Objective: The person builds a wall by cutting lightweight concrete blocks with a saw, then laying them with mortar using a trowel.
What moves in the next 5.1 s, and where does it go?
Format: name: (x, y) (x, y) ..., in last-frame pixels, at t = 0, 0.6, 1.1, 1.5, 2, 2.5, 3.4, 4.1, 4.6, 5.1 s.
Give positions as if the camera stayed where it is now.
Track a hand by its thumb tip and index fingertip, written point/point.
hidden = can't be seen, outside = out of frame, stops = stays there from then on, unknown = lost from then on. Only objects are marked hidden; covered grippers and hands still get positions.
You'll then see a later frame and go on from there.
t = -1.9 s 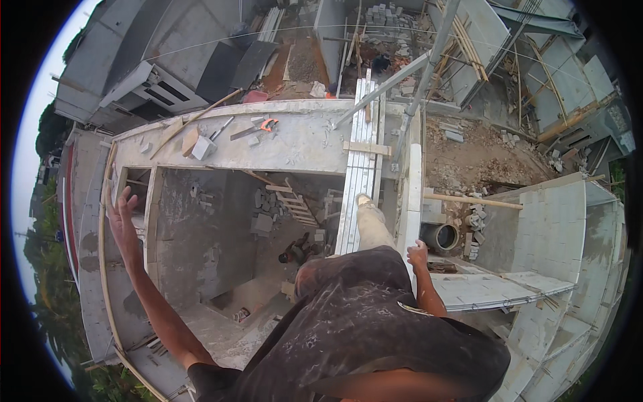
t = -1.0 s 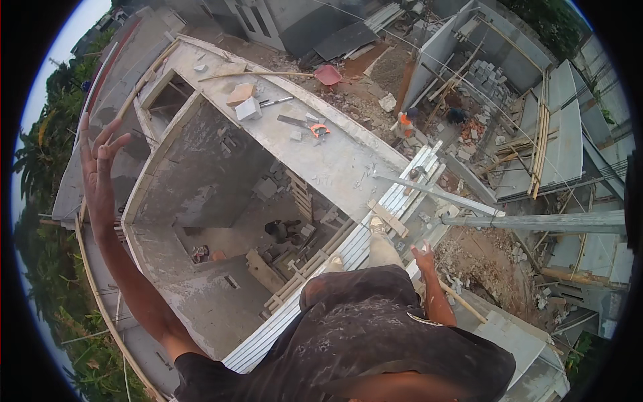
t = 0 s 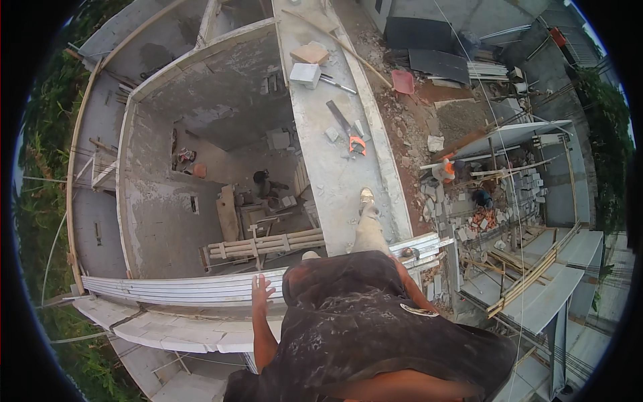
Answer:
long bamboo pole: (344, 46) (344, 46) (344, 46) (344, 46) (354, 56) (352, 56) (310, 23) (190, 114) (252, 47) (296, 85)
left hand: (260, 275)/(255, 276) (286, 195)/(294, 206) (295, 130)/(296, 146) (292, 129)/(287, 149) (312, 139)/(305, 156) (311, 130)/(303, 142) (294, 58)/(289, 74) (121, 78)/(121, 83) (239, 48)/(232, 51) (269, 110)/(264, 108)
right hand: (384, 262)/(385, 255) (400, 141)/(404, 135) (390, 121)/(393, 116) (380, 99)/(382, 94) (383, 89)/(388, 81) (378, 95)/(384, 89) (370, 50)/(372, 50) (284, 43)/(271, 39) unknown

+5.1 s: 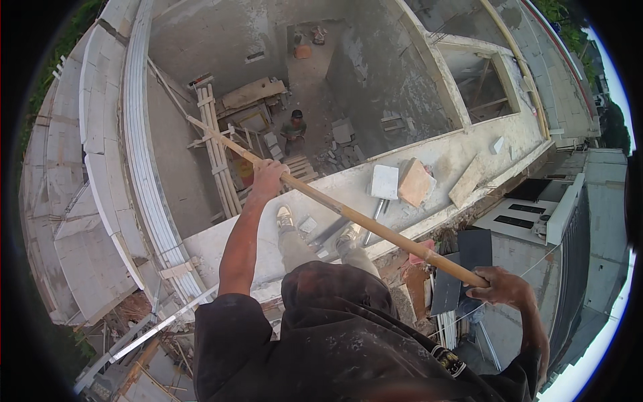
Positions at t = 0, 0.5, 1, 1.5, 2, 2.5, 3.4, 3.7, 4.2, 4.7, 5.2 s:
long bamboo pole: (337, 206) (304, 197) (310, 196) (306, 169) (306, 159) (304, 161) (319, 144) (331, 135) (401, 126) (271, 73) (271, 69)
bucket of mortar: hidden hidden hidden hidden hidden (280, 146) (280, 146) (267, 154) (256, 182) (264, 178) (272, 174)
left hand: (289, 181)/(291, 174) (348, 229)/(353, 228) (295, 224)/(289, 199) (298, 256)/(280, 257) (291, 261)/(279, 260) (280, 257)/(271, 255) (290, 255)/(282, 255) (314, 226)/(288, 215) (370, 131)/(366, 126) (271, 86)/(269, 92) (139, 10)/(165, 17)
right hand: (470, 291)/(474, 283) (396, 276)/(396, 263) (354, 256)/(357, 255) (325, 200)/(328, 203) (319, 180)/(320, 180) (314, 176)/(314, 175) (324, 163)/(320, 162) (347, 128)/(343, 132) (506, 97)/(492, 103) (425, 43)/outside (232, 113)/(238, 102)

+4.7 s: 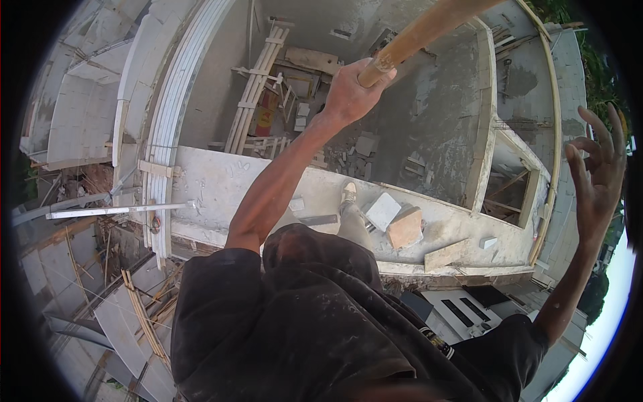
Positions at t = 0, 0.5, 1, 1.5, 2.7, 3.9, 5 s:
long bamboo pole: (387, 60) (395, 58) (426, 54) (351, 33) (159, 73) (267, 113) (416, 281)
bucket of mortar: (322, 135) (328, 137) (311, 122) (229, 158) (215, 185) hidden hidden
left hand: (405, 77)/(396, 78) outside (384, 97)/(367, 65) (286, 92)/(277, 69) (200, 182)/(199, 170) outside (306, 91)/(294, 78)
right hand: (534, 155)/(563, 107) (351, 66)/(359, 61) unknown

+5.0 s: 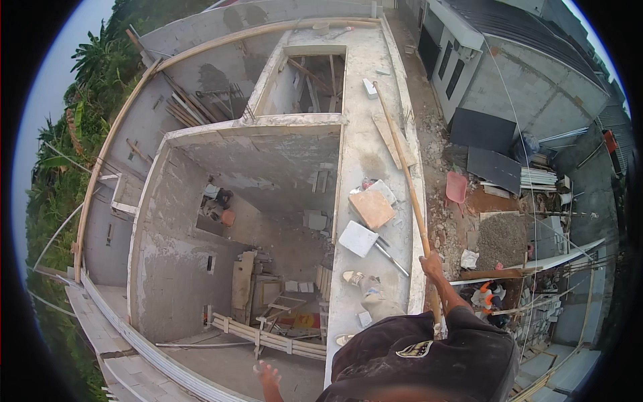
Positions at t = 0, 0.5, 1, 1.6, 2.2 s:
long bamboo pole: (414, 199) (419, 169) (397, 190) (397, 190) hidden
left hand: (260, 360)/(255, 364) (289, 331)/(271, 326) (302, 377)/(286, 376) (310, 368)/(296, 367) (381, 363)/(390, 363)
right hand: (420, 258)/(427, 257) (430, 215)/(434, 203) (431, 263)/(436, 252) (408, 301)/(401, 293) (354, 275)/(343, 267)

